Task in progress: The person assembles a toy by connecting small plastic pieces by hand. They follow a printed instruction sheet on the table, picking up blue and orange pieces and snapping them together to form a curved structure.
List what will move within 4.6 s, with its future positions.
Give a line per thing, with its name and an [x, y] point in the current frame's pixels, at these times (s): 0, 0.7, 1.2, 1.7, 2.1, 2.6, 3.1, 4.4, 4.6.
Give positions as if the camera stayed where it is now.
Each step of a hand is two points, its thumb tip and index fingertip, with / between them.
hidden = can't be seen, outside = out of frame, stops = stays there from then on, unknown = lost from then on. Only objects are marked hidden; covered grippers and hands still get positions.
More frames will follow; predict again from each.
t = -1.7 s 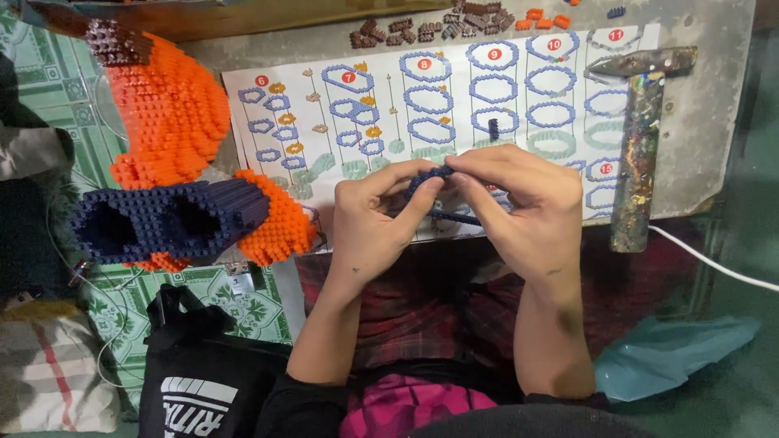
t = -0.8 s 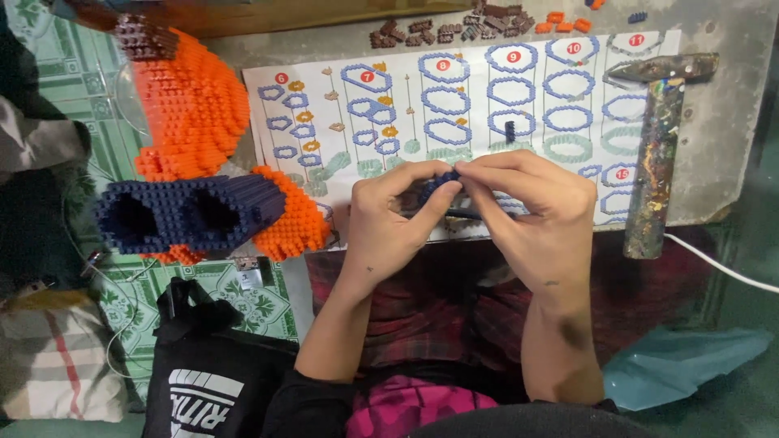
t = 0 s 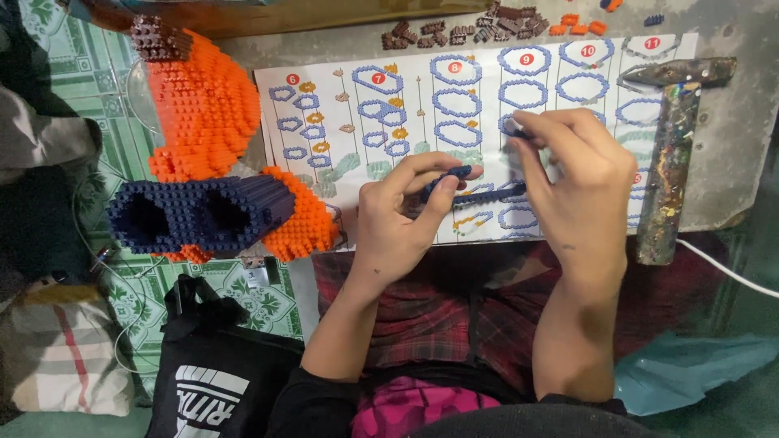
small navy block: [512, 127] [477, 182] [471, 183] [468, 188] [467, 185] [466, 183] [466, 181] [467, 190] [466, 190]
left hand: [454, 187]/[455, 158] [460, 192]/[465, 170] [459, 195]/[466, 175] [460, 201]/[465, 179] [460, 200]/[464, 179] [458, 196]/[467, 176] [458, 194]/[464, 173] [459, 203]/[470, 190] [458, 203]/[471, 189]
right hand: [516, 145]/[517, 117] [474, 187]/[487, 177] [473, 190]/[478, 177] [470, 198]/[476, 186] [477, 197]/[477, 184] [476, 193]/[477, 178] [477, 195]/[476, 177] [479, 198]/[477, 187] [482, 204]/[475, 185]

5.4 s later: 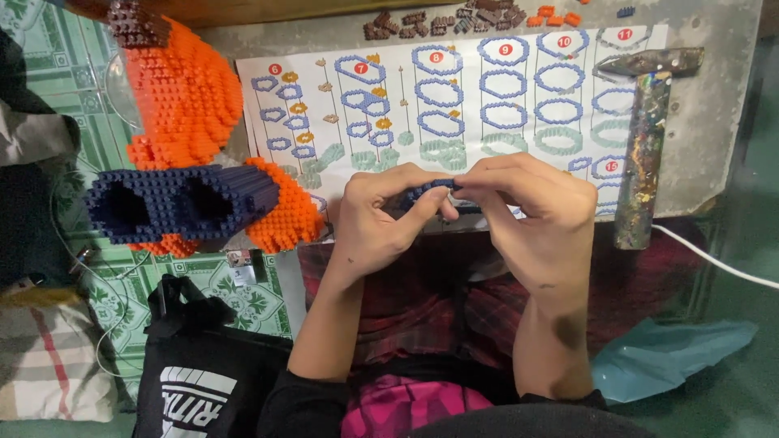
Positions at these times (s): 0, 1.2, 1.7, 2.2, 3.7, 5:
curved navy block assembly: [420, 195] [442, 193] [458, 185] [417, 183] stops
left hand: [444, 198]/[455, 185] [457, 177]/[452, 157] [484, 196]/[457, 141] [486, 202]/[468, 141] outside [400, 279]/[411, 258]
right hand: [470, 196]/[462, 179] [559, 81]/[563, 55] outside outside [493, 146]/[489, 124] [471, 164]/[463, 137]

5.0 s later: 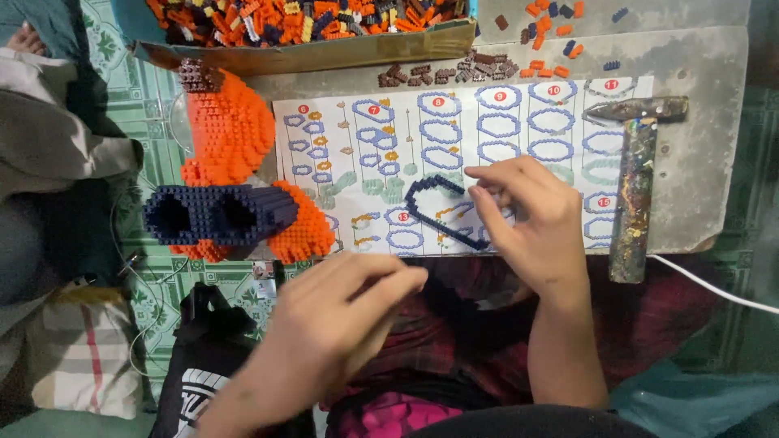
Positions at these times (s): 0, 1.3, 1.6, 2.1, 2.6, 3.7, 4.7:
small orange block: hidden hidden hidden [462, 211] [457, 211] [456, 202] [449, 189]
left hand: [404, 288]/[413, 269] [441, 213]/[448, 190] [446, 218]/[447, 197] [451, 219]/[451, 200] [448, 218]/[449, 199] [441, 219]/[437, 199] [442, 206]/[445, 183]
right hand: [476, 196]/[468, 173] [502, 208]/[497, 192] [498, 211]/[490, 194] [475, 223]/[468, 210] [472, 220]/[465, 211] [467, 183]/[444, 156] [529, 160]/[527, 141]

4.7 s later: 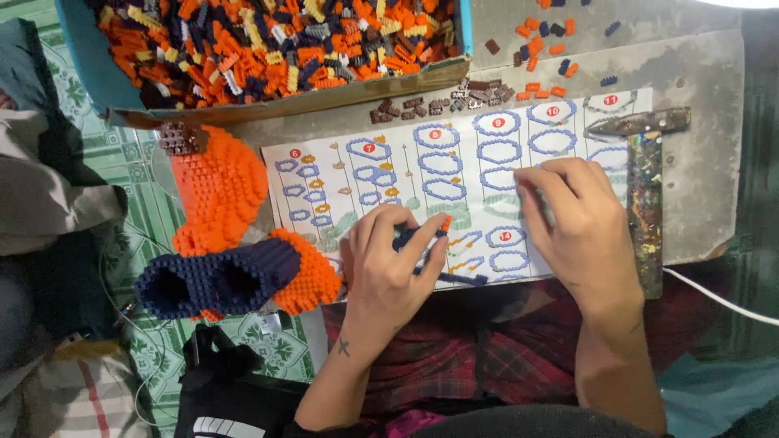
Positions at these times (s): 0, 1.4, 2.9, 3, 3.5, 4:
curved navy block assembly: [420, 252] [412, 247] [428, 264] [427, 265] [429, 268] [447, 262]
small orange block: [446, 224] [441, 229] [455, 246] [456, 246] [457, 249] [442, 225]
small orange block: [443, 198] [443, 198] [443, 198] [443, 198] [443, 198] [531, 188]
small orange block: [532, 86] hidden [462, 243] [463, 243] [463, 246] [444, 215]
left hand: [440, 240]/[441, 219] [434, 244]/[437, 221] [453, 258]/[453, 241] [453, 257]/[454, 241] [458, 257]/[459, 243] [444, 235]/[438, 210]
right hand: [525, 188]/[522, 172] [485, 222]/[477, 205] [468, 248]/[471, 240] [468, 247]/[471, 240] [468, 253]/[473, 243] [536, 200]/[541, 179]

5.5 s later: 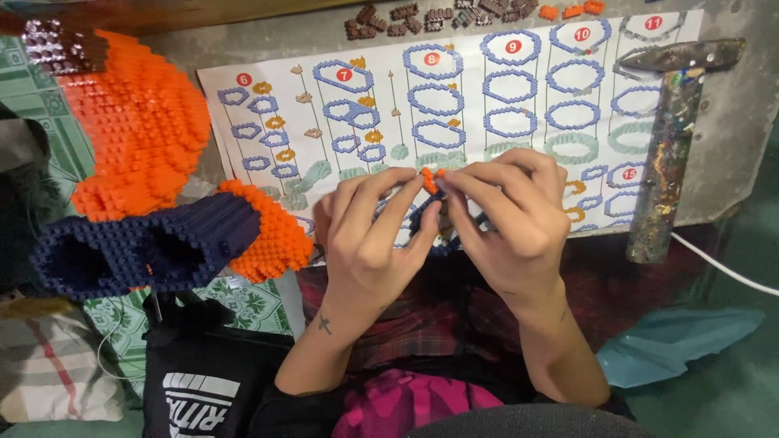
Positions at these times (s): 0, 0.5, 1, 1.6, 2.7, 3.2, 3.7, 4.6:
curved navy block assembly: [426, 217] [424, 217] [422, 217] [422, 215] [432, 211] [401, 206] stops
small orange block: [430, 186] [431, 186] [433, 186] [433, 181] [442, 174] [437, 166] stops
small orange block: [438, 176] [436, 177] [436, 175] [437, 173] [456, 172] [449, 162] stops
small orange block: [426, 174] [428, 173] [430, 172] [432, 169] [448, 163] [442, 155] stops
left hand: [428, 202]/[420, 179] [429, 203]/[422, 177] [426, 207]/[422, 175] [428, 212]/[427, 178] [437, 204]/[449, 163] [189, 104]/[198, 39] outside outside
right hand: [451, 193]/[449, 176] [446, 195]/[442, 178] [446, 192]/[441, 177] [446, 212]/[431, 174] [528, 159]/[529, 131] [524, 156]/[524, 134] [529, 149]/[529, 129] [532, 136]/[529, 115]

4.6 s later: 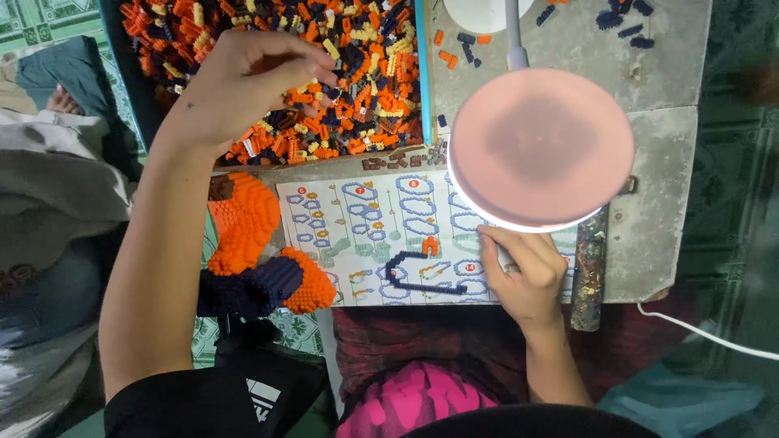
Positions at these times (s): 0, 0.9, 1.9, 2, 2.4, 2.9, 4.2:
left hand: [318, 63]/[332, 62] [328, 96]/[332, 89] [302, 100]/[307, 87] [320, 106]/[326, 99] [332, 108]/[335, 110] [322, 109]/[327, 110] [389, 234]/[398, 240]

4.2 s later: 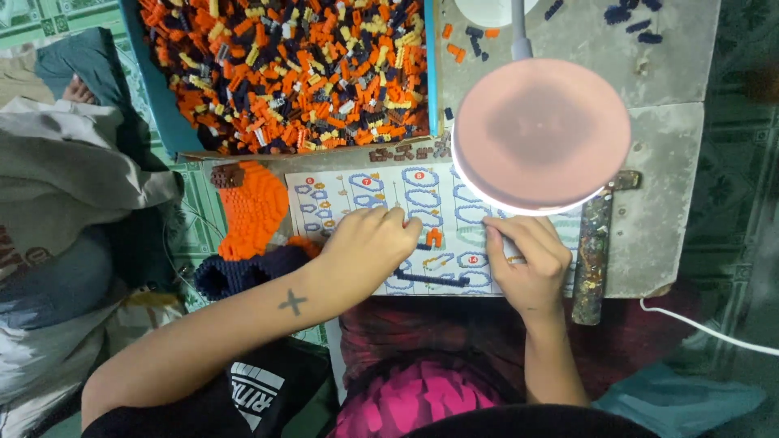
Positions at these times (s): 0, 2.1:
left hand: [392, 227]/[402, 233] [218, 146]/[210, 135]
right hand: [490, 223]/[483, 222] [471, 230]/[469, 226]

